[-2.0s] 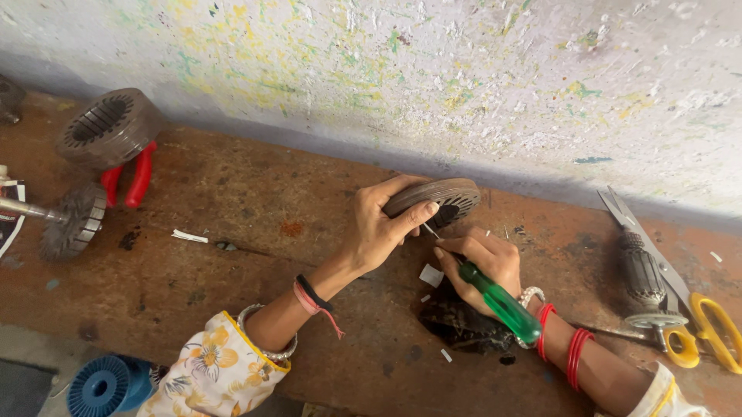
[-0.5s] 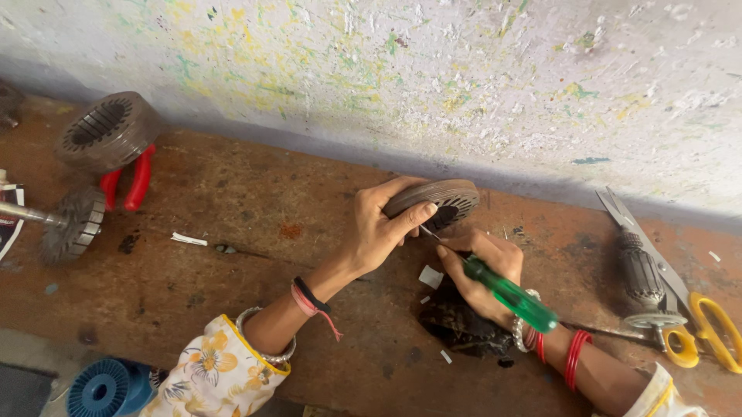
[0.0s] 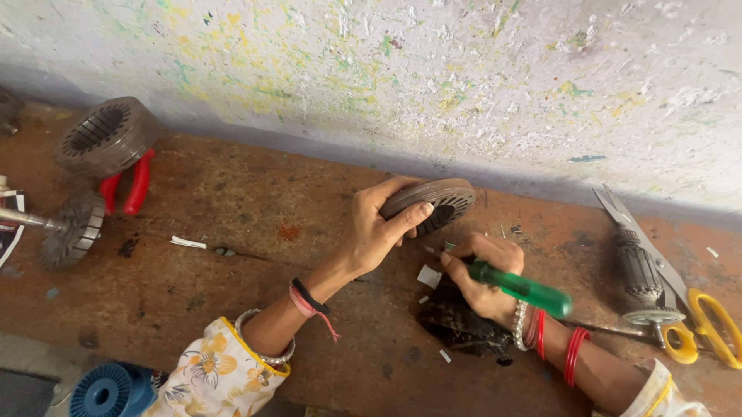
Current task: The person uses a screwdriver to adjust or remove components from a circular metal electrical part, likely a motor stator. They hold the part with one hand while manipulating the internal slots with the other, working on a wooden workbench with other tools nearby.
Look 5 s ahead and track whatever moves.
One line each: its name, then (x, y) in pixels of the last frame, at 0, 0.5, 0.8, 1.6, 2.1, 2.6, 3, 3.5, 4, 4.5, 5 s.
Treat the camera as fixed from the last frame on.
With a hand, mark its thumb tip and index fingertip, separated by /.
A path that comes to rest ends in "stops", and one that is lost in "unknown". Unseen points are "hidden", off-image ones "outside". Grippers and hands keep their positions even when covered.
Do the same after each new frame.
thin slotted metal stator ring: (430, 203) (425, 202) (434, 208) (432, 208) (432, 207) (431, 208) (432, 206) (432, 209) (404, 223) (397, 231) (440, 201)
green-handled screwdriver: (501, 279) (491, 277) (498, 278) (495, 276) (489, 283) (498, 280) (484, 276) (504, 275) (493, 285) (481, 297) (507, 271)
left hand: (428, 206)/(429, 192) (419, 207)/(426, 198) (423, 216)/(428, 209) (421, 213)/(431, 198) (422, 213)/(432, 196) (420, 211)/(430, 198) (422, 211)/(430, 197) (416, 207)/(429, 193) (366, 172)/(395, 184) (405, 223)/(411, 225) (418, 184)/(429, 204)
right hand: (445, 252)/(456, 256) (446, 241)/(459, 243) (450, 240)/(461, 243) (442, 243)/(447, 244) (438, 252)/(448, 251) (450, 249)/(457, 256) (438, 249)/(443, 245) (458, 244)/(467, 248) (449, 249)/(457, 250) (443, 260)/(447, 258) (466, 235)/(471, 235)

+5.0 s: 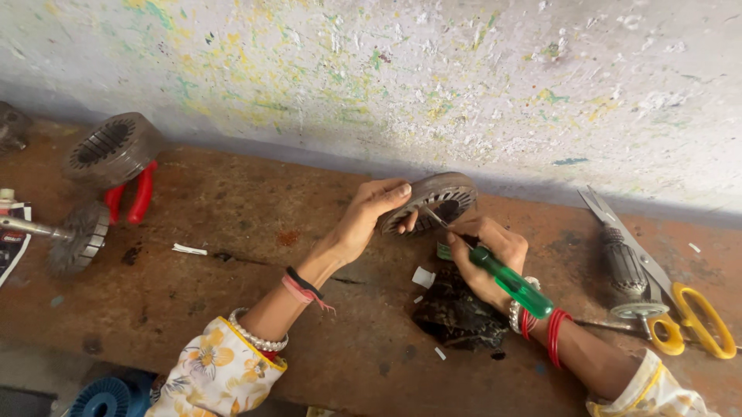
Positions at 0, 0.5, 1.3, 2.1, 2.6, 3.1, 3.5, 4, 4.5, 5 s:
green-handled screwdriver: (494, 268) (482, 271) (464, 287) (473, 293) (474, 292) (467, 292) (467, 285) (476, 295) (473, 284) (472, 291)
left hand: (408, 186)/(419, 206) (422, 211)/(432, 201) (421, 204)/(417, 208) (431, 205)/(425, 202) (434, 205)/(430, 203) (434, 204)/(429, 203) (436, 208)/(430, 203) (436, 202)/(426, 201) (439, 211)/(432, 206) (433, 206)/(426, 201)
right hand: (454, 235)/(459, 235) (442, 241)/(452, 237) (442, 259)/(448, 257) (439, 257)/(449, 261) (444, 256)/(454, 264) (441, 259)/(445, 258) (437, 250)/(443, 250) (447, 260)/(454, 262) (445, 250)/(454, 254) (446, 258)/(448, 257)

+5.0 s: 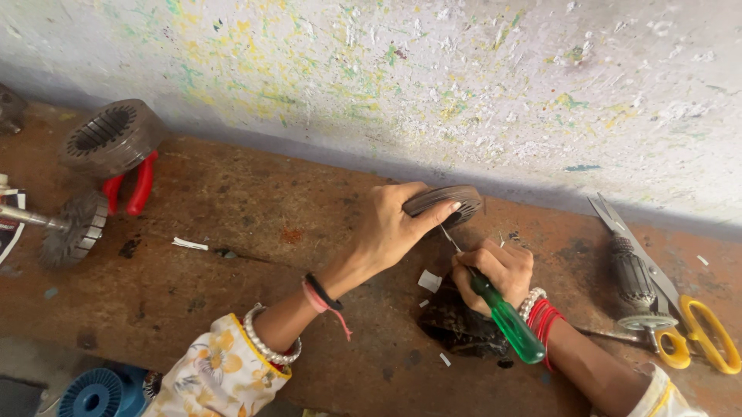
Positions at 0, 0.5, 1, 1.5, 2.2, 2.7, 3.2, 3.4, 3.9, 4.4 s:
green-handled screwdriver: (492, 299) (484, 298) (491, 301) (486, 347) (402, 307) stops
small green strip: hidden hidden hidden (504, 272) (507, 246) (517, 280) (540, 325) (539, 324) (494, 267) (483, 254)
left hand: (452, 207)/(444, 201) (442, 203)/(430, 182) (450, 212)/(441, 217) (449, 212)/(444, 213) (449, 210)/(438, 221) (455, 215)/(436, 228) (457, 215)/(442, 228) (455, 213)/(438, 228) stops
right hand: (461, 261)/(464, 260) (457, 261)/(460, 260) (462, 264)/(467, 265) (447, 305)/(450, 305) (484, 240)/(472, 239) (502, 247)/(520, 240) (514, 259)/(517, 248) (525, 289)/(520, 274) (505, 237)/(503, 224) (497, 257)/(492, 237)

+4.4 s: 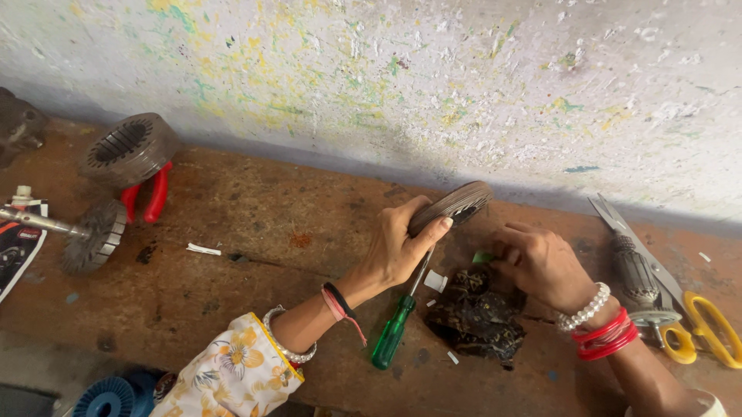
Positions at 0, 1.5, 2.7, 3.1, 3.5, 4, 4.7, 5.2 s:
left hand: (446, 220)/(435, 231) (446, 222)/(429, 225) (450, 208)/(442, 221) (445, 211)/(439, 221) (447, 208)/(442, 219) stops
right hand: (496, 260)/(491, 241) (461, 250)/(452, 229) (445, 253)/(441, 237) (443, 252)/(437, 235) (445, 254)/(438, 232) (443, 247)/(439, 237) (444, 250)/(440, 238) (445, 253)/(440, 242)

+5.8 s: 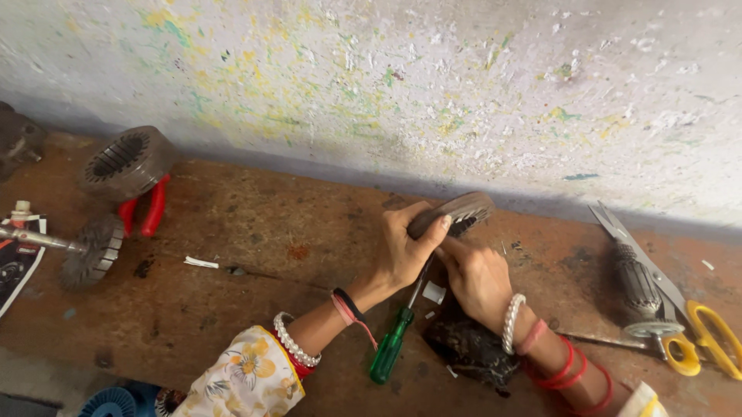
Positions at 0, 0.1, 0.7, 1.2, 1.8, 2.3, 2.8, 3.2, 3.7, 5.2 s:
left hand: (444, 220)/(443, 221) (447, 223)/(443, 227) (445, 221)/(442, 226) (446, 221)/(438, 233) (446, 217)/(441, 217) (433, 218)/(427, 212) (440, 218)/(433, 216) (439, 218)/(436, 220) (438, 221)/(435, 224) (441, 219)/(433, 225)
right hand: (444, 254)/(440, 244) (442, 256)/(439, 250) (443, 260)/(438, 248) (445, 264)/(437, 246) (463, 248)/(456, 227) (440, 260)/(432, 233) (434, 260)/(432, 244) (434, 262)/(431, 243) (434, 260)/(433, 249) (434, 255)/(437, 251)

